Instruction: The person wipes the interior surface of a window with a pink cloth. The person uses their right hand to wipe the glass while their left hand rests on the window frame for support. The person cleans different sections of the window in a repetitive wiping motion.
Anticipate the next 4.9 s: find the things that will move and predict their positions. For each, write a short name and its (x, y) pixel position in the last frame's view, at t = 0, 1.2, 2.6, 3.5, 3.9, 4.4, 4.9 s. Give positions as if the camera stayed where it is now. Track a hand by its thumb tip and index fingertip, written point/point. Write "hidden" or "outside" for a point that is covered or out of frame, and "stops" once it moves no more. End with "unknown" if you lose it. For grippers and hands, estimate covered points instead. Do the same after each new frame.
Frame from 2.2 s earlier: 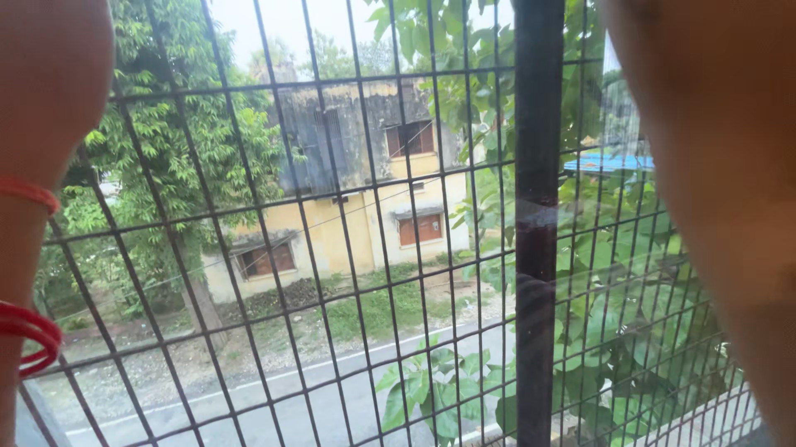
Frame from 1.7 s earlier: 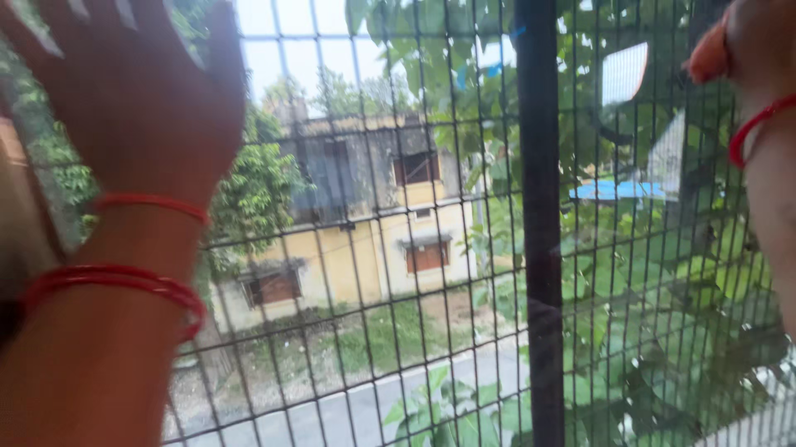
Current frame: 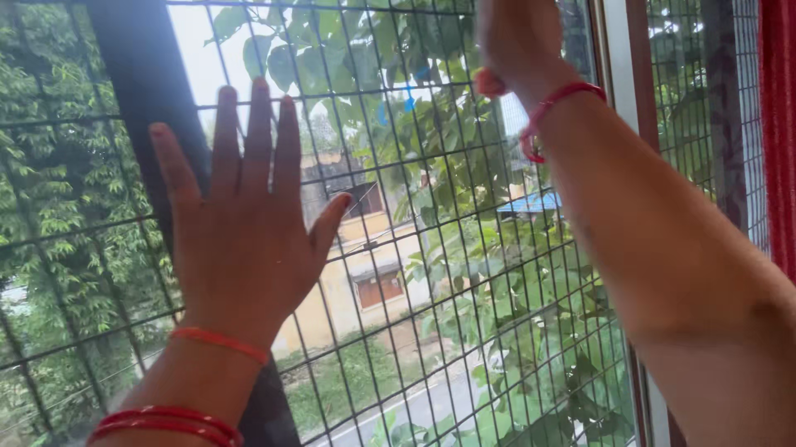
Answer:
pink cloth: hidden (332, 154) (463, 426) (602, 326) (599, 367) (528, 436) (626, 315)
left hand: (352, 194)/(285, 101) (362, 209)/(299, 103) (438, 384)/(449, 329) (344, 427)/(371, 384) outside/(500, 414) outside/(487, 416) outside/(496, 415)

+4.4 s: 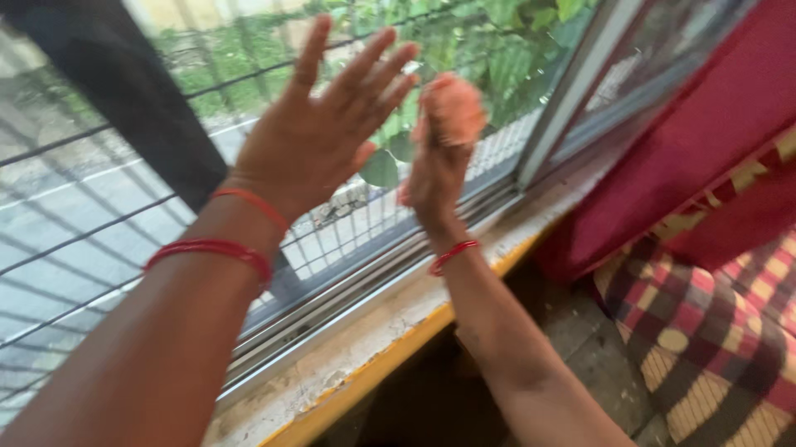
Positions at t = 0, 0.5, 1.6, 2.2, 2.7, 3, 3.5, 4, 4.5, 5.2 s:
pink cloth: (453, 112) (614, 2) (568, 88) (440, 151) (564, 64) (577, 74) (421, 200) (527, 149) (490, 187) (446, 222)
left hand: (377, 150)/(417, 70) (391, 147)/(429, 72) (389, 143)/(427, 71) (391, 145)/(428, 76) (394, 147)/(434, 70) (390, 146)/(429, 73) (391, 145)/(429, 67) (396, 141)/(437, 72) stops
right hand: (433, 122)/(445, 84) (594, 18)/outside (536, 101)/(564, 65) (425, 163)/(433, 126) (535, 85)/(557, 43) (548, 90)/(581, 45) (395, 225)/(401, 184) (501, 157)/(528, 120) (473, 192)/(511, 157) (431, 224)/(464, 194)

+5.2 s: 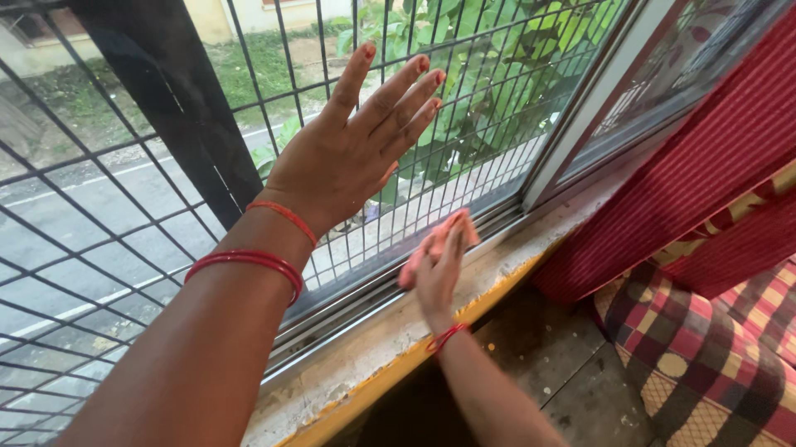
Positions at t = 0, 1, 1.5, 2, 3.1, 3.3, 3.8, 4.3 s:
pink cloth: (443, 241) (443, 234) (340, 285) (270, 303) (179, 344) (255, 259) (216, 94) (153, 353)
left hand: (398, 164)/(438, 99) (385, 176)/(430, 124) (172, 224)/(213, 158) outside (5, 286)/outside (5, 285)/outside (22, 282)/(9, 212) (23, 277)/(14, 209)
right hand: (428, 243)/(461, 214) (424, 246)/(456, 211) (307, 306)/(342, 268) (250, 313)/(257, 275) (187, 370)/(149, 364) (248, 275)/(220, 257) (204, 152)/(180, 86) (180, 375)/(145, 374)

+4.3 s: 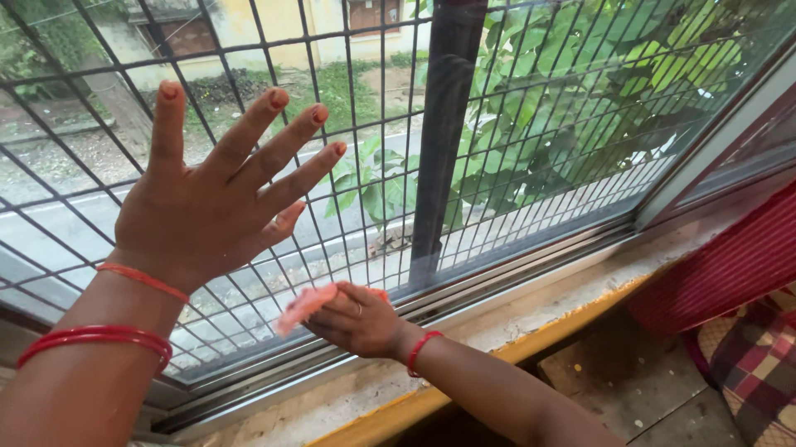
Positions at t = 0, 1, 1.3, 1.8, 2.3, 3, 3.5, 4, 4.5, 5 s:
pink cloth: (313, 303) (360, 338) (441, 300) (538, 131) (310, 262) (493, 3) outside outside (66, 172) outside
left hand: (299, 206)/(338, 146) (296, 208)/(333, 140) (288, 208)/(325, 142) (277, 209)/(315, 142) (280, 209)/(313, 141) (288, 218)/(320, 146) (278, 193)/(301, 136) (153, 151)/(33, 88) (37, 229)/outside (66, 256)/outside
right hand: (332, 326)/(308, 319) (329, 361)/(307, 339) (412, 315)/(399, 305) (519, 147)/(530, 117) (279, 309)/(249, 301) (453, 70)/(435, 21) (238, 13)/outside outside (116, 229)/(67, 202) outside

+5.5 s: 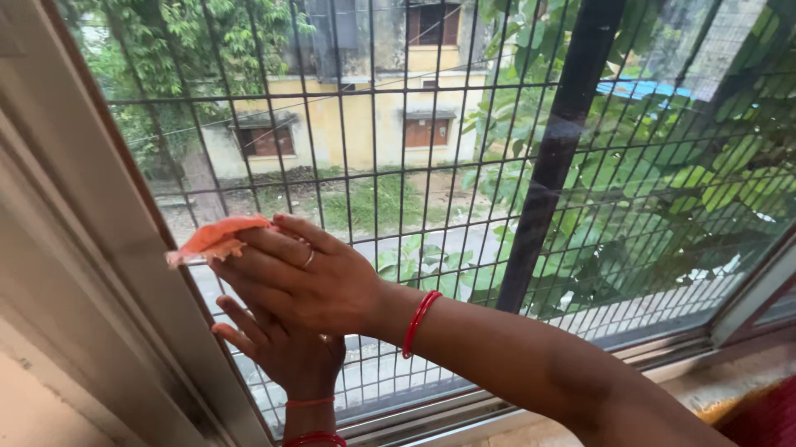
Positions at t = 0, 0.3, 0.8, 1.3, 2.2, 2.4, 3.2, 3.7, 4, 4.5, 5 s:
pink cloth: (221, 238) (337, 262) (461, 67) (363, 331) (196, 251) (231, 325) (326, 408) (382, 406) (383, 416) (494, 374) (498, 225)
left hand: (335, 299)/(261, 276) (346, 303)/(268, 281) (339, 300)/(257, 281) (338, 306)/(254, 290) (284, 386)/(209, 341) (281, 409)/(213, 348) (337, 412)/(277, 376) (344, 418)/(278, 382) (352, 418)/(291, 385) (362, 378)/(307, 374) (427, 323)/(395, 294)
right hand: (255, 297)/(224, 272) (355, 299)/(324, 289) (441, 133)/(424, 104) (381, 357)/(367, 349) (226, 295)/(186, 274) (268, 361)/(235, 347) (361, 446)/(329, 436) (392, 444)/(366, 434) outside/(315, 440) (505, 395)/(476, 387) (509, 267)/(495, 261)

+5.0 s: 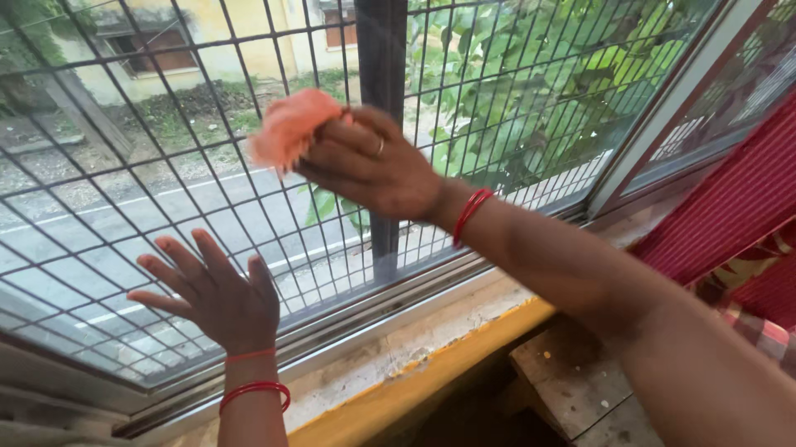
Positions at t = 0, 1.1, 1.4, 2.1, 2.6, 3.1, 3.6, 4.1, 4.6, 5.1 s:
pink cloth: (296, 127) (376, 156) (359, 196) (330, 265) (286, 208) outside (306, 266) (341, 59) outside (337, 192)
left hand: (254, 252)/(193, 228) (249, 254)/(196, 230) (251, 252)/(193, 232) (253, 255)/(195, 231) (248, 251)/(195, 229) (129, 185)/(37, 138) (201, 138)/(129, 72) (215, 134)/(148, 71) (217, 146)/(143, 78) (214, 149)/(136, 79)
right hand: (326, 178)/(292, 175) (392, 174)/(364, 177) outside (353, 282)/(335, 275) (320, 237)/(285, 237) outside (330, 288)/(302, 284) (365, 84)/(331, 72) outside (352, 222)/(336, 225)

